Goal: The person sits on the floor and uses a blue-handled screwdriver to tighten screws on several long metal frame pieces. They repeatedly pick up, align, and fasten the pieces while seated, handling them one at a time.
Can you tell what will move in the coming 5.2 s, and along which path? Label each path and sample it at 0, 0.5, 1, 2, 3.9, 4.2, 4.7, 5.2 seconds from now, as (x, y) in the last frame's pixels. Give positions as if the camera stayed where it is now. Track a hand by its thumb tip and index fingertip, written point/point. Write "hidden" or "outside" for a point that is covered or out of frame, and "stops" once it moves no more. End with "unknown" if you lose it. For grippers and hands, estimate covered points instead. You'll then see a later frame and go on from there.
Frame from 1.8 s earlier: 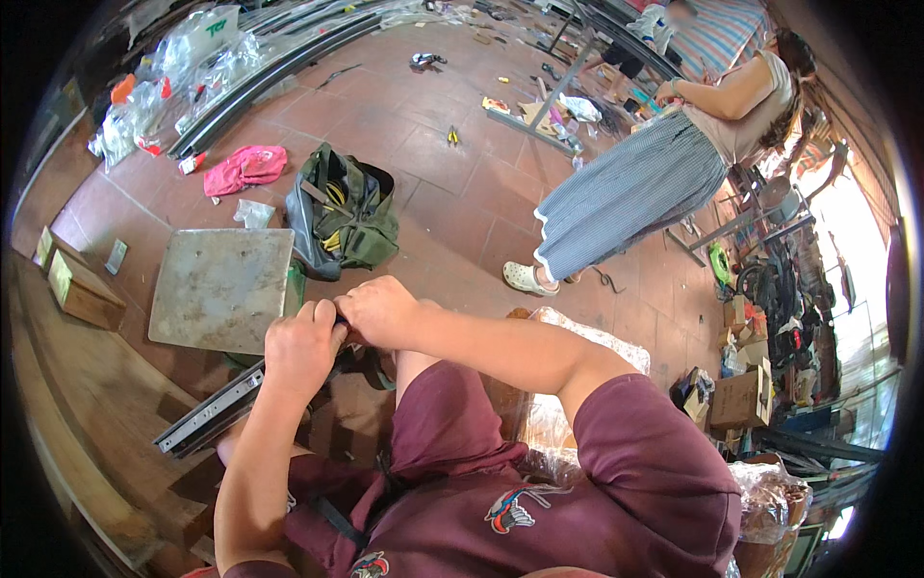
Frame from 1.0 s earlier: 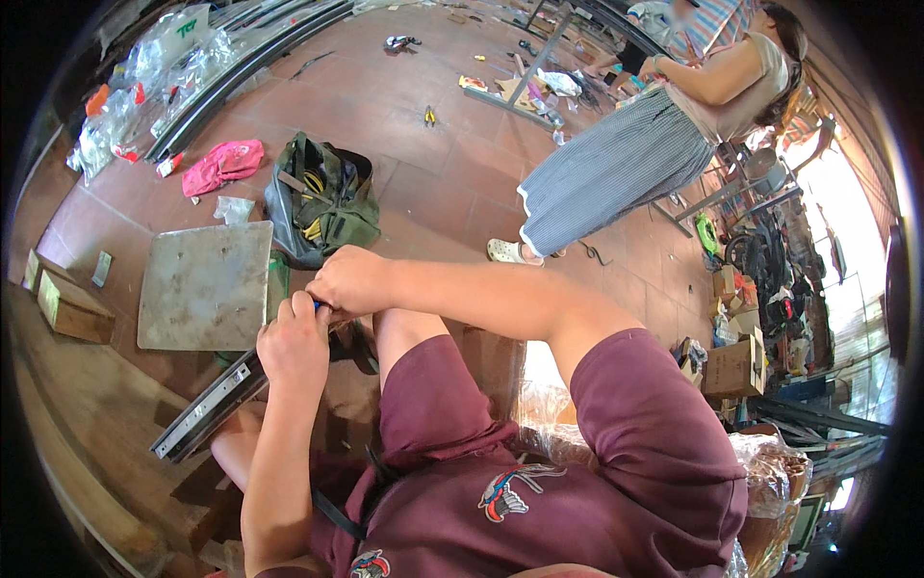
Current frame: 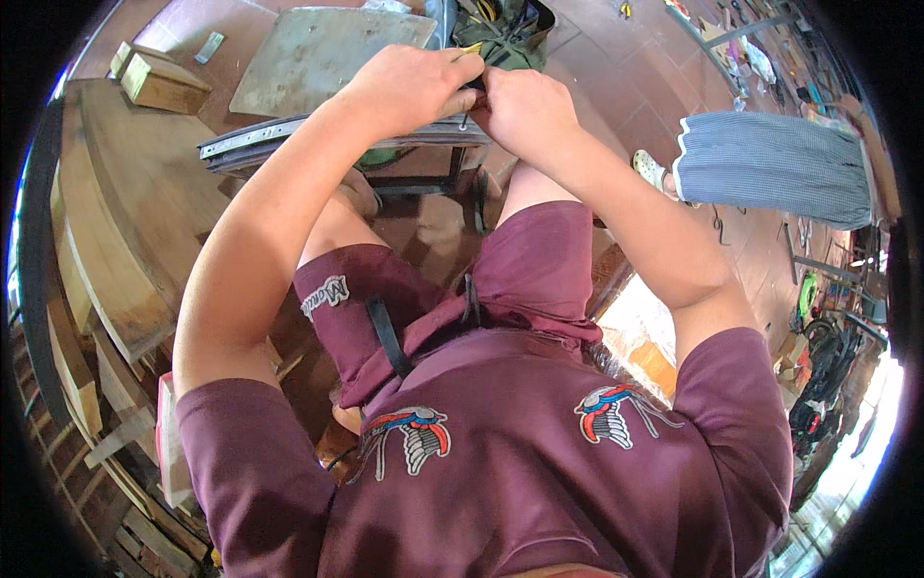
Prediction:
blue T-handle screwdriver: (471, 90) (478, 135) (501, 137) hidden hidden hidden hidden (472, 117)
long dark metal frame piece with silver rail: (339, 134) (328, 172) (329, 171) (332, 175) (342, 178) (342, 176) (341, 175) (314, 170)
left hand: (465, 99)/(469, 70) (500, 174)/(496, 143) (533, 167)/(534, 145) (485, 149)/(492, 137) (502, 137)/(510, 132) (512, 136)/(519, 130) (508, 127)/(523, 125) (496, 135)/(492, 92)
right hand: (473, 108)/(491, 95) (462, 138)/(469, 107) (445, 155)/(480, 112) (431, 159)/(457, 138) (454, 153)/(463, 136) (459, 151)/(461, 134) (468, 144)/(472, 128) (452, 112)/(461, 83)

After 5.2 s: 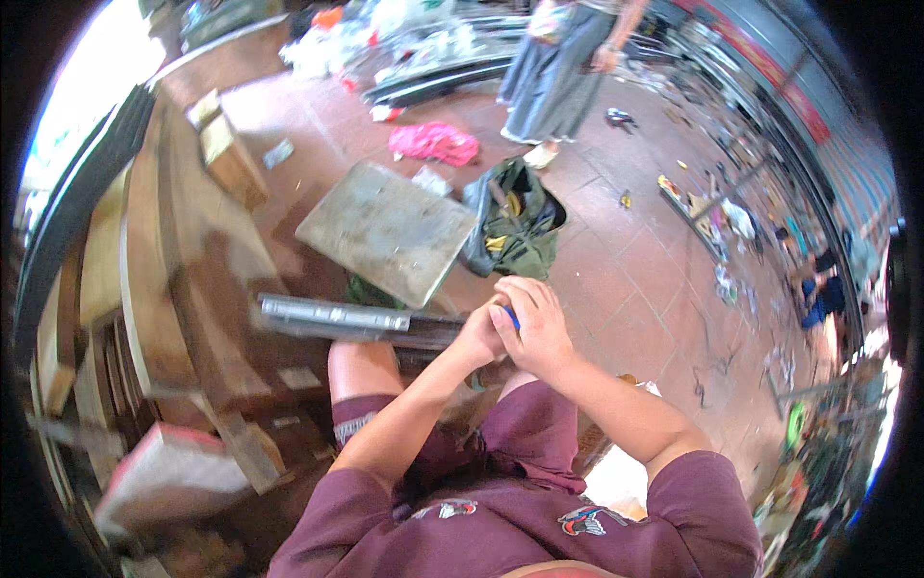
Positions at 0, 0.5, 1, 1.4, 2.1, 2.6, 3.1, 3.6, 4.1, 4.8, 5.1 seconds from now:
blue T-handle screwdriver: (511, 315) hidden hidden hidden hidden (506, 304) (513, 325) (517, 342) (528, 355) (481, 335) (494, 348)
left hand: (524, 330)/(526, 296) (506, 335)/(501, 321) (496, 330)/(492, 313) (499, 328)/(495, 308) (507, 312)/(497, 305) (501, 297)/(494, 276) (479, 313)/(481, 301) (494, 292)/(492, 281) (536, 360)/(511, 330) (500, 351)/(497, 328) (508, 366)/(503, 348)
right hand: (501, 311)/(510, 289) (536, 308)/(531, 300) (521, 289)/(501, 298) (516, 289)/(503, 299) (511, 269)/(502, 277) (515, 300)/(507, 281) (497, 332)/(502, 309) (490, 318)/(483, 316) (479, 325)/(464, 311) (451, 321)/(448, 336) (479, 328)/(463, 341)

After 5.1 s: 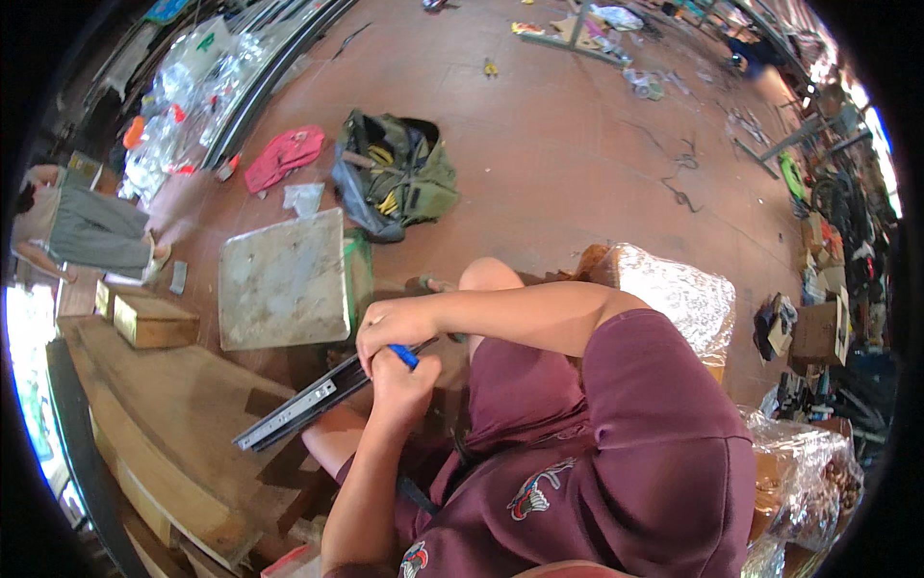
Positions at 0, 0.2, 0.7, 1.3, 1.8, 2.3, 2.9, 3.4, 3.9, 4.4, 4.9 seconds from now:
blue T-handle screwdriver: (404, 355) (412, 365) (433, 366) (364, 317) (444, 335) (437, 328) (430, 327) (438, 327) (429, 340) (431, 336) (426, 343)
left hand: (431, 360)/(418, 343) (436, 370)/(411, 350) (442, 370)/(427, 347) (376, 367)/(366, 354) (451, 362)/(470, 372) (447, 357)/(463, 368) (447, 351)/(466, 359) (496, 338)/(511, 330) (455, 342)/(493, 363) (449, 354)/(482, 383) (458, 357)/(484, 376)
right hand: (371, 357)/(372, 373) (374, 355)/(372, 375) (380, 350)/(377, 360) (370, 356)/(385, 325) (438, 330)/(445, 324) (433, 320)/(439, 311) (414, 323)/(420, 315) (418, 338)/(414, 330) (402, 335)/(404, 324) (400, 304)/(423, 300) (402, 306)/(423, 296)

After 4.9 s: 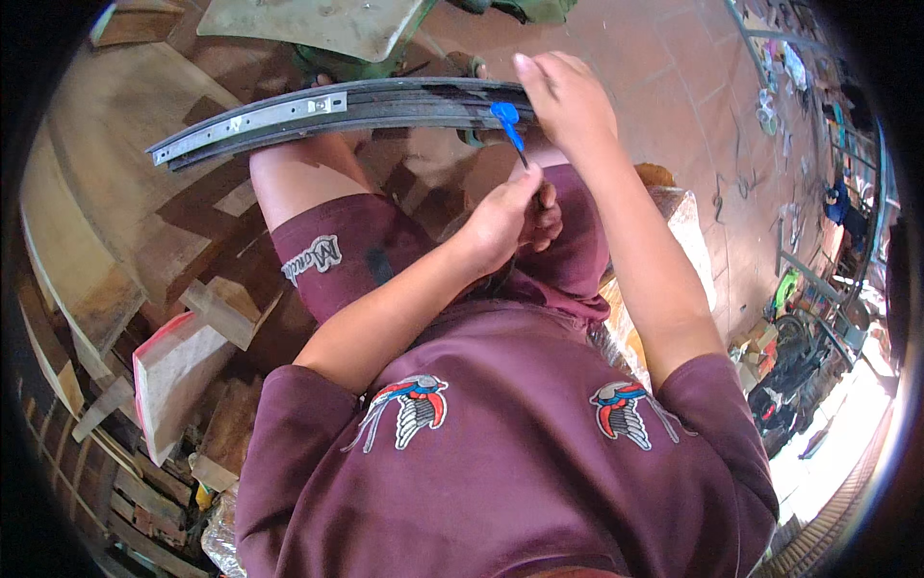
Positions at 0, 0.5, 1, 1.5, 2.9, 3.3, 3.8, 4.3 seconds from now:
blue T-handle screwdriver: (507, 118) (517, 108) (529, 108) (528, 110) (508, 115) (503, 113) (523, 116) (543, 60)
long dark metal frame piece with silver rail: (344, 105) (356, 106) (349, 103) (347, 101) (365, 95) (352, 97) (316, 125) (330, 126)
left hand: (535, 160)/(549, 200) (350, 92)/(338, 68) (345, 126)/(316, 78) (341, 129)/(319, 74) (508, 129)/(511, 99) (494, 127)/(502, 96) (466, 163)/(456, 147) (419, 90)/(430, 83)
right hand: (524, 60)/(537, 69) (512, 118)/(513, 130) (489, 86)/(490, 119) (492, 83)/(513, 129) (530, 139)/(528, 89) (525, 131)/(524, 72) (492, 115)/(495, 112) (555, 34)/(529, 5)

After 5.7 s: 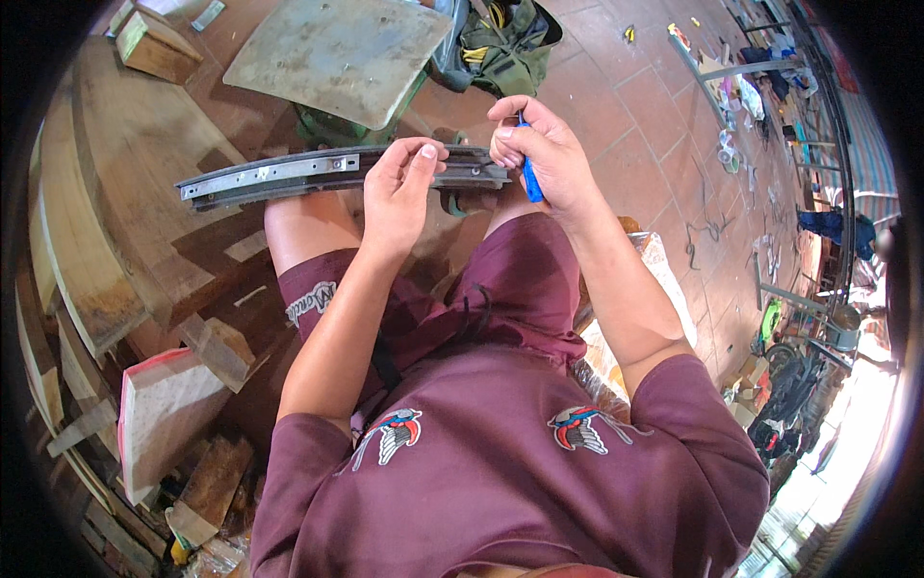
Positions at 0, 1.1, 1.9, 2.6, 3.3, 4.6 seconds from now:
left hand: (431, 148)/(441, 148) (545, 148)/(549, 122) (548, 126)/(549, 153) (561, 80)/(555, 97) (493, 213)/(551, 114) (513, 185)/(464, 77)
right hand: (499, 131)/(489, 116) (465, 165)/(466, 148) (455, 163)/(455, 158) (465, 117)/(479, 114) (463, 171)/(456, 152) (476, 172)/(468, 157)

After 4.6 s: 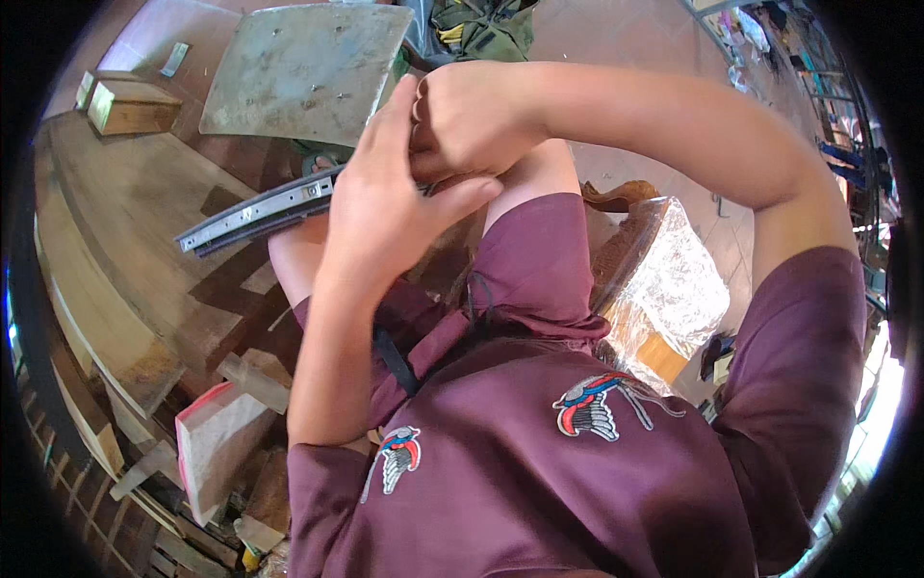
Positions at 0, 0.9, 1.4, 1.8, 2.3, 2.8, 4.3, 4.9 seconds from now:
blue T-handle screwdriver: hidden (474, 112) (454, 107) (449, 97) (463, 125) (564, 107) (526, 108) (516, 110)
left hand: (483, 186)/(401, 82) (459, 140)/(457, 123) (472, 142)/(461, 122) (465, 133)/(454, 121) (483, 133)/(468, 120) (488, 139)/(478, 124) (390, 142)/(388, 135) (398, 141)/(394, 133)
right hand: (445, 176)/(434, 161) (425, 143)/(439, 86) (443, 135)/(459, 110) (484, 81)/(495, 100) (460, 129)/(482, 114) (573, 100)/(552, 77) (510, 114)/(520, 100) (500, 117)/(509, 97)

